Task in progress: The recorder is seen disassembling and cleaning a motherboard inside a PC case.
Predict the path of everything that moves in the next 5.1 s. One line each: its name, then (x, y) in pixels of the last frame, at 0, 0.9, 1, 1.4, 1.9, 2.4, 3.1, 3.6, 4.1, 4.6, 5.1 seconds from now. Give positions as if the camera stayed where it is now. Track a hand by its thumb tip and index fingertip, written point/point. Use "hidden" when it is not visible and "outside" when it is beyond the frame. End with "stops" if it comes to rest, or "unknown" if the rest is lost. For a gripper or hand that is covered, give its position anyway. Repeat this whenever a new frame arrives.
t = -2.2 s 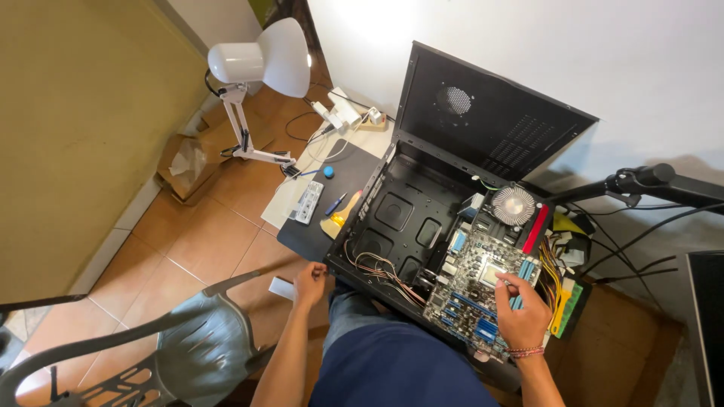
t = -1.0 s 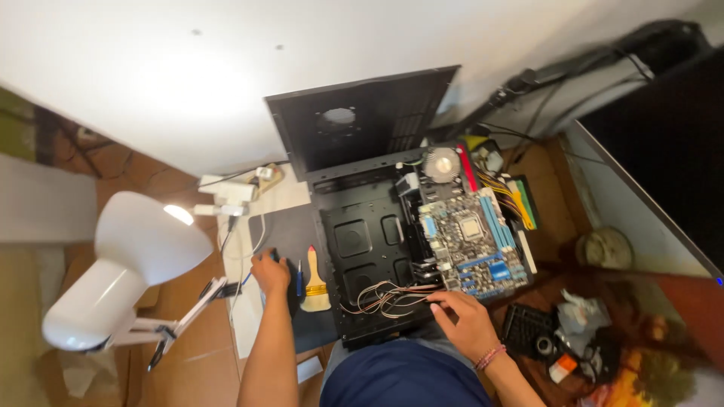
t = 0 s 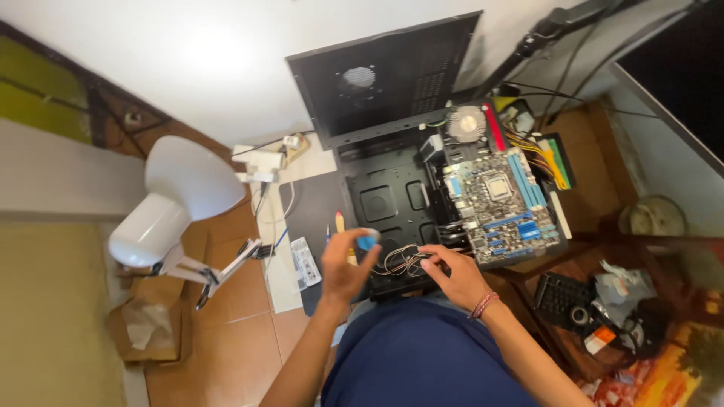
small thermal paste jar: (366, 241) (404, 253) (405, 251) (415, 233) (420, 235) (422, 240) (458, 246) (514, 233) (540, 218) (530, 220) (553, 223)
round blue jar lid: (365, 241) (405, 250) (407, 248) (418, 230) (423, 232) (421, 239) (457, 246) (516, 231) (545, 215) (534, 217) (559, 220)
small blue plastic spatula: (279, 239) (279, 239) (279, 239) (286, 229) (291, 231) (346, 221) (452, 236) (496, 228) (541, 220) (585, 212) (622, 210)
left hand: (377, 247)/(366, 232) (309, 241)/(292, 233) (311, 237)/(293, 230) (311, 233)/(292, 232) (310, 240)/(296, 235) (350, 233)/(349, 225) (438, 240)/(451, 235) (530, 250)/(528, 243) (556, 228)/(554, 222) (548, 230)/(541, 227) (560, 231)/(554, 237)
right hand: (426, 265)/(422, 252) (399, 252)/(396, 250) (400, 249)/(397, 247) (413, 229)/(403, 235) (417, 231)/(408, 236) (421, 236)/(415, 237) (465, 241)/(454, 237) (521, 219)/(517, 229) (560, 235)/(551, 218) (560, 223)/(545, 215) (578, 216)/(573, 221)

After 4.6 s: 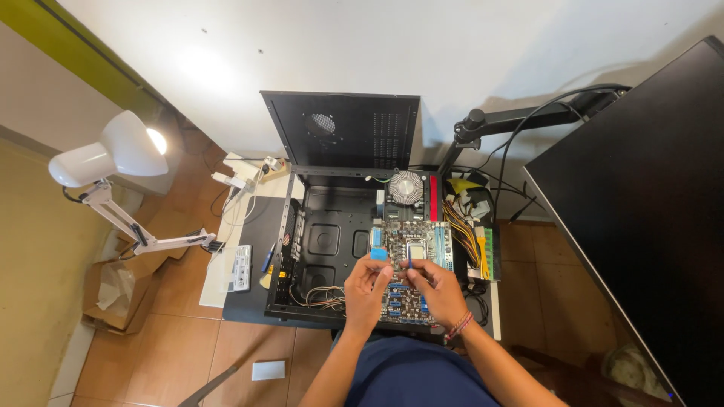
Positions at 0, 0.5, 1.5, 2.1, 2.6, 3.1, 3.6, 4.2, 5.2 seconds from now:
small thermal paste jar: (379, 258) (393, 265) (382, 258) (384, 251) (395, 254) (399, 262) (403, 268) (415, 276) (424, 274)
round blue jar lid: (379, 254) (393, 261) (381, 256) (383, 247) (394, 252) (398, 259) (402, 266) (414, 273) (425, 271)
small blue plastic spatula: (409, 259) (422, 259) (411, 247) (413, 257) (428, 255) (432, 260) (437, 264) (448, 270) (458, 273)
left hand: (388, 271)/(386, 267) (390, 271)/(388, 277) (378, 257)/(386, 244) (385, 251)/(383, 236) (393, 255)/(394, 233) (401, 264)/(402, 240) (405, 272)/(409, 250) (419, 278)/(417, 262) (441, 275)/(420, 264)
right hand: (412, 273)/(404, 263) (418, 267)/(413, 270) (391, 267)/(399, 257) (385, 262)/(390, 253) (396, 268)/(400, 254) (403, 276)/(408, 265) (407, 281)/(423, 278) (419, 287)/(437, 285) (427, 285)/(457, 287)

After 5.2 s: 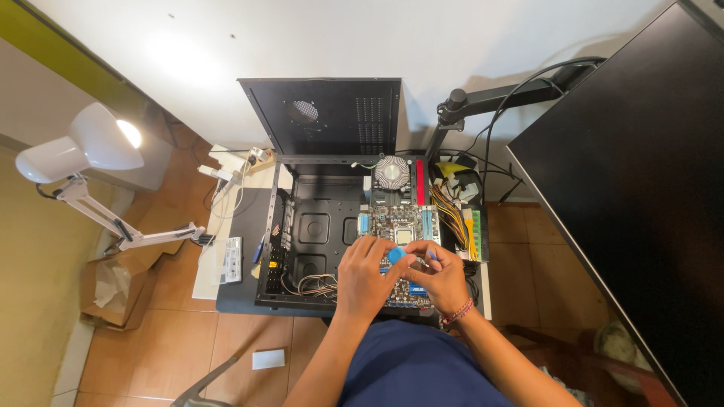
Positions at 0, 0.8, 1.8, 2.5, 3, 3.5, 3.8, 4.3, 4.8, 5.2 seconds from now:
small thermal paste jar: (398, 259) (395, 253) (348, 231) (314, 229) (304, 233) (307, 233) (314, 234) (332, 242) (342, 253) (350, 259)
round blue jar lid: (396, 256) (392, 248) (336, 223) (296, 221) (289, 226) (280, 207) (287, 212) (307, 220) (321, 246) (319, 245)
small blue plastic spatula: (433, 257) (426, 249) (387, 237) (355, 236) (341, 239) (333, 235) (338, 237) (353, 247) (363, 259) (370, 264)
left hand: (412, 259)/(392, 249) (400, 254)/(395, 239) (341, 234)/(344, 206) (293, 234)/(304, 202) (292, 235)/(293, 218) (274, 211)/(285, 203) (279, 213)/(294, 203) (307, 224)/(302, 217) (324, 253)/(322, 239) (320, 253)/(320, 240)
right hand: (405, 271)/(434, 271) (398, 264)/(416, 260) (352, 249)/(361, 231) (320, 245)/(333, 233) (310, 246)/(322, 237) (300, 245)/(311, 228) (305, 247)/(317, 230) (321, 253)/(337, 238) (331, 262)/(348, 248) (339, 268)/(354, 257)

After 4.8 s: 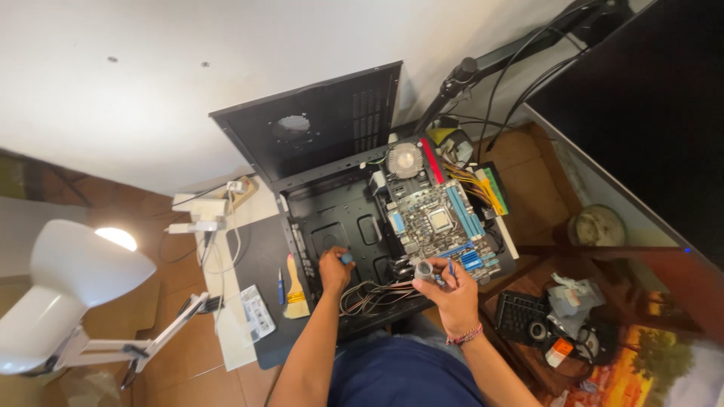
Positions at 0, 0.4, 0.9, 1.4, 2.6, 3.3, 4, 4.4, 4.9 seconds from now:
small thermal paste jar: (423, 270) (434, 272) (421, 267) (406, 272) (509, 261) (523, 258) (493, 263) (479, 271) (484, 271)
small blue plastic spatula: (450, 268) (460, 271) (452, 265) (440, 265) (536, 253) (547, 252) (526, 248) (520, 249) (514, 273)
left hand: (352, 265)/(344, 251) (345, 266)/(340, 252) (396, 271)/(392, 248) (418, 284)/(410, 255) (517, 270)/(508, 243) (523, 268)/(523, 241) (496, 274)/(491, 245) (482, 282)/(480, 252) (488, 279)/(482, 254)
right hand: (416, 283)/(426, 261) (427, 286)/(437, 269) (419, 281)/(444, 281) (416, 284)/(417, 259) (556, 256)/(547, 246) (568, 254)/(564, 242) (555, 244)/(541, 237) (535, 236)/(541, 224) (534, 274)/(538, 265)

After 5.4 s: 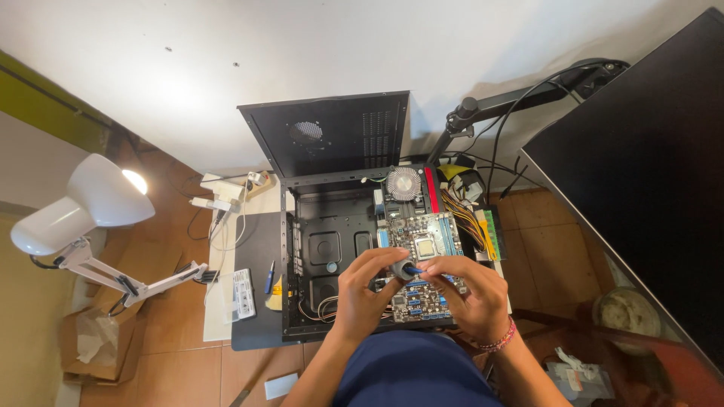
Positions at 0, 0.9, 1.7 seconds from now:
right hand: (427, 274)/(432, 268) (441, 264)/(445, 254) (442, 251)/(440, 247)

